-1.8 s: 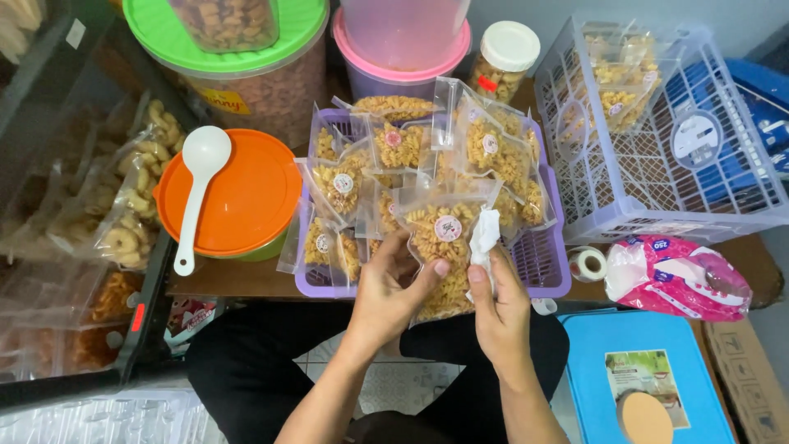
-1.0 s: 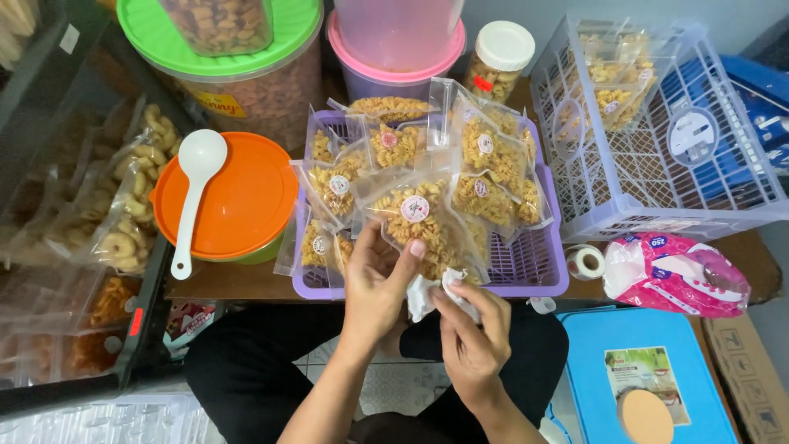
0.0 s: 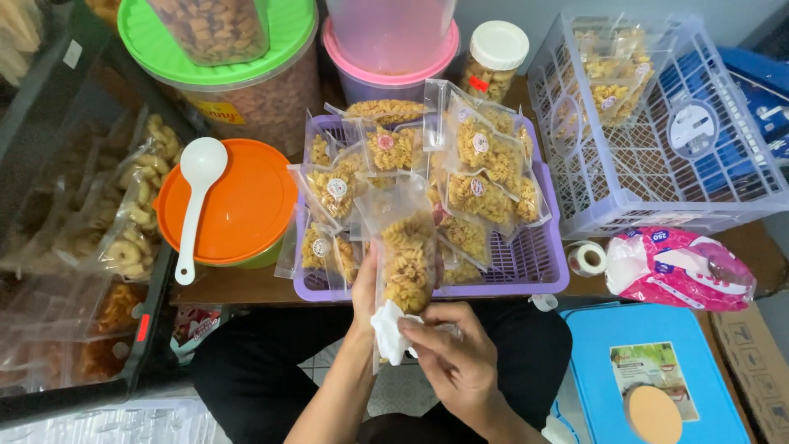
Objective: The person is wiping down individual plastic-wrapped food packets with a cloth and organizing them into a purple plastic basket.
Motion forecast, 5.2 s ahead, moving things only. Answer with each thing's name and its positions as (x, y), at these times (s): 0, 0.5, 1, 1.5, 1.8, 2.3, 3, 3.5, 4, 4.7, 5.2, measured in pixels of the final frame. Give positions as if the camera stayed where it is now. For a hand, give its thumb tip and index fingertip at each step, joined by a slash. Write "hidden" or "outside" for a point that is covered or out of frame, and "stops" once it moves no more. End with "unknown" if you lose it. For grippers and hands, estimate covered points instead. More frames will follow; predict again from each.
white wiping cloth: (391, 331) (430, 270) (410, 272) (436, 294) (533, 309) (705, 254) (726, 136) (686, 120) (663, 117) (646, 127) (617, 147)
clear packet of spiral snacks: (404, 265) (398, 301) (385, 315) (412, 263) (490, 228) (704, 195) (727, 99) (684, 102) (662, 106) (642, 116) (646, 108)
left hand: (376, 240)/(425, 213) (384, 261)/(424, 262) (400, 245)/(436, 241) (406, 222)/(452, 220) (476, 204)/(514, 213) (721, 203)/(681, 156) (706, 100)/(716, 82) (675, 87)/(673, 81) (650, 80)/(657, 79) (646, 88)/(642, 81) (646, 87)/(650, 81)
right hand: (420, 337)/(408, 322) (452, 271)/(443, 243) (436, 271)/(426, 244) (463, 308)/(452, 278) (556, 320)/(530, 288) (722, 215)/(727, 204) (747, 109)/(758, 101) (705, 103)/(709, 96) (682, 106)/(674, 104) (660, 116)/(659, 110) (626, 134)/(629, 139)

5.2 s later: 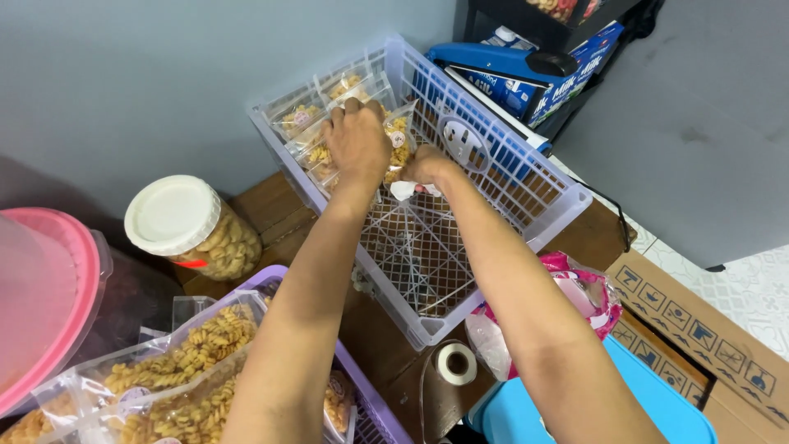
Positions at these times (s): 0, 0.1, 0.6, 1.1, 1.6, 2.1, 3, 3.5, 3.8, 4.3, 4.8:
white wiping cloth: (404, 190) (405, 189) (410, 188) (409, 168) (341, 327) outside outside outside outside outside outside
clear packet of spiral snacks: (398, 144) (398, 145) (398, 147) (387, 156) stops
clear packet of spiral snacks: (306, 412) (306, 412) (306, 412) (306, 412) (306, 412) (306, 412) outside outside outside outside outside
left hand: (377, 133)/(378, 123) (376, 133)/(376, 124) (381, 129)/(374, 124) (342, 131)/(336, 121) (216, 352)/(214, 332) outside outside outside outside outside outside
right hand: (401, 176)/(411, 174) (400, 177)/(408, 174) (408, 174)/(415, 171) (397, 140)/(405, 132) (304, 297)/(295, 258) outside/(331, 412) outside outside outside outside outside

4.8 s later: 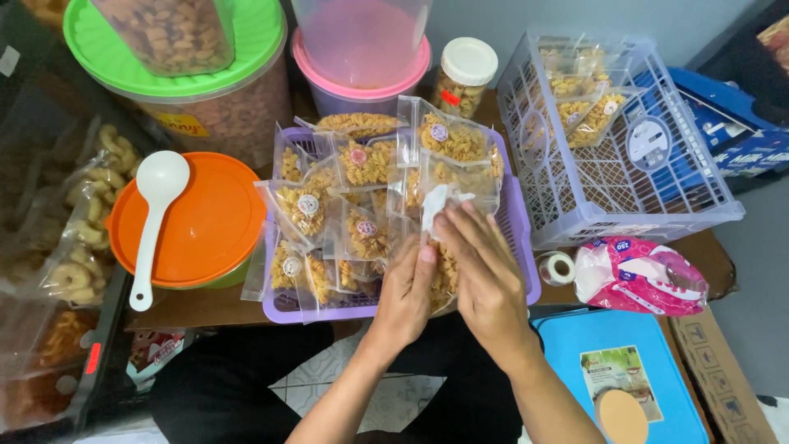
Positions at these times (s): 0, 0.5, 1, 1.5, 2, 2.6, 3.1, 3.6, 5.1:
white wiping cloth: (439, 205) (446, 207) (431, 266) (471, 268) (466, 281) (406, 271) (426, 244) (392, 223) (406, 298)
clear packet of spiral snacks: (441, 234) (428, 239) (398, 228) (397, 233) (435, 234) (399, 254) (399, 259) (400, 278) (372, 267)
left hand: (430, 252)/(450, 252) (404, 242)/(426, 251) (366, 220)/(386, 195) (356, 223)/(378, 244) (417, 243)/(383, 194) (360, 254)/(410, 228) (371, 257)/(386, 220) (385, 265)/(396, 230) (355, 261)/(362, 224)
right hand: (459, 247)/(434, 222) (463, 262)/(458, 227) (444, 305)/(437, 283) (484, 284)/(481, 253) (472, 297)/(472, 268) (419, 318)/(409, 290) (425, 302)/(431, 262) (424, 276)/(403, 243) (430, 332)/(412, 313)

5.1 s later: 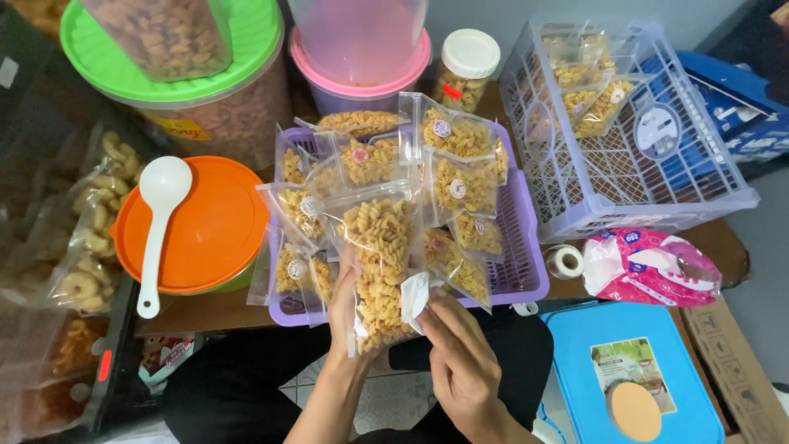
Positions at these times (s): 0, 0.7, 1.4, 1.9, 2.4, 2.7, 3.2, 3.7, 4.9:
white wiping cloth: (414, 297) (472, 270) (582, 281) (652, 289) (711, 152) (665, 131) (608, 134) (582, 154) (583, 151)
clear packet of spiral snacks: (378, 265) (446, 261) (573, 266) (640, 256) (683, 129) (641, 120) (591, 129) (572, 132) (585, 127)
left hand: (361, 261)/(367, 223) (425, 273)/(416, 237) (521, 262)/(523, 225) (591, 242)/(582, 204) (645, 126)/(644, 109) (608, 104)/(599, 105) (570, 113)/(563, 108) (555, 109)/(550, 103) (570, 107)/(561, 96)
right hand: (439, 331)/(420, 312) (439, 345)/(475, 293) (560, 298)/(579, 263) (626, 273)/(643, 275) (682, 143)/(700, 133) (652, 129)/(653, 122) (591, 137)/(598, 132) (570, 135)/(577, 130) (587, 141)/(582, 146)

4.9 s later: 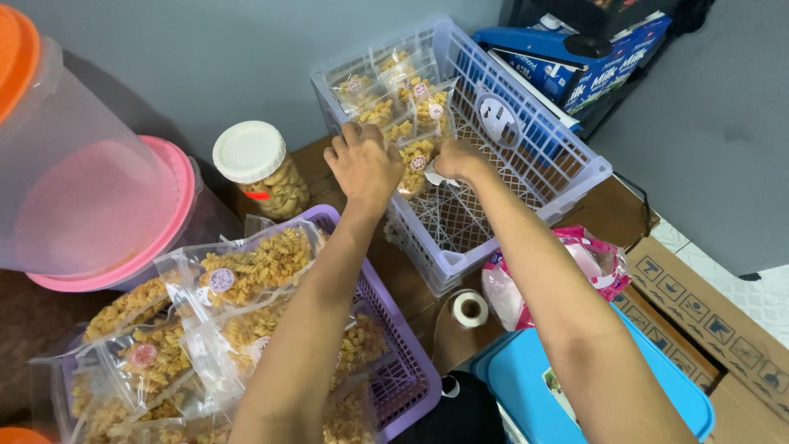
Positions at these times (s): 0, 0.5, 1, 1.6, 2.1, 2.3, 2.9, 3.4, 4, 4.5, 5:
white wiping cloth: (438, 178) (449, 165) (386, 196) (304, 352) (299, 388) (295, 374) (214, 439) outside outside outside outside
clear packet of spiral snacks: (253, 333) (253, 333) (253, 333) (253, 333) (236, 361) (226, 384) outside outside outside outside outside
left hand: (391, 150)/(377, 143) (386, 153)/(369, 141) (292, 231)/(270, 217) (206, 413)/(198, 405) (206, 401)/(218, 397) (139, 436)/(174, 426) outside outside outside outside outside
right hand: (434, 169)/(436, 170) (451, 163)/(456, 159) (393, 199)/(375, 179) (307, 345)/(277, 325) (300, 371)/(282, 340) (310, 358)/(297, 346) (216, 440)/(200, 432) outside outside outside outside

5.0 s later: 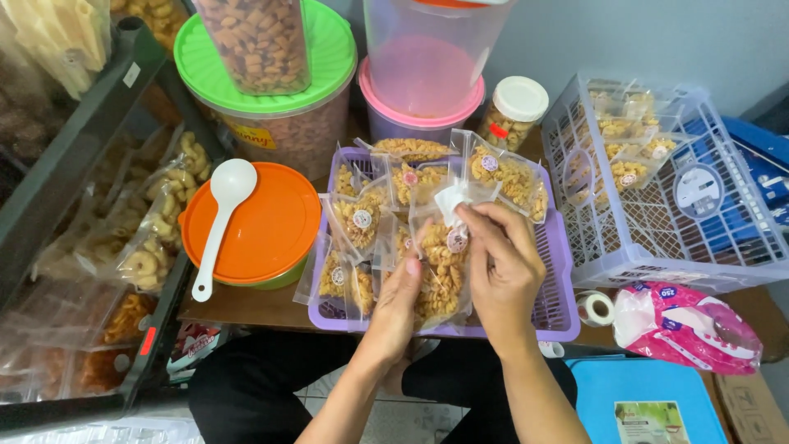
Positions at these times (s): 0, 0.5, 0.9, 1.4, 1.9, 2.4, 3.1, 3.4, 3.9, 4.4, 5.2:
white wiping cloth: (451, 202) (453, 186) (428, 234) (456, 263) (435, 282) (452, 308) (426, 278) (443, 267) (422, 291) (470, 222) (419, 207)
clear packet of spiral snacks: (441, 259) (446, 260) (421, 242) (406, 236) (396, 234) (399, 231) (418, 253) (419, 252) (407, 241) (429, 261) (434, 276)
left hand: (418, 258)/(430, 221) (422, 266)/(434, 227) (397, 252)/(407, 212) (372, 246)/(378, 223) (363, 246)/(368, 221) (400, 247)/(379, 214) (398, 255)/(426, 229) (406, 263)/(426, 241) (388, 257)/(415, 242) (409, 277)/(432, 248) (420, 284)/(437, 250)
right hand: (481, 226)/(461, 206) (491, 209)/(462, 187) (454, 263)/(441, 242) (469, 286)/(454, 266) (449, 302)/(436, 290) (469, 297)/(467, 268) (443, 301)/(434, 285) (453, 289)/(444, 274) (444, 314)/(430, 301) (477, 261)/(477, 233) (466, 228)/(429, 213)

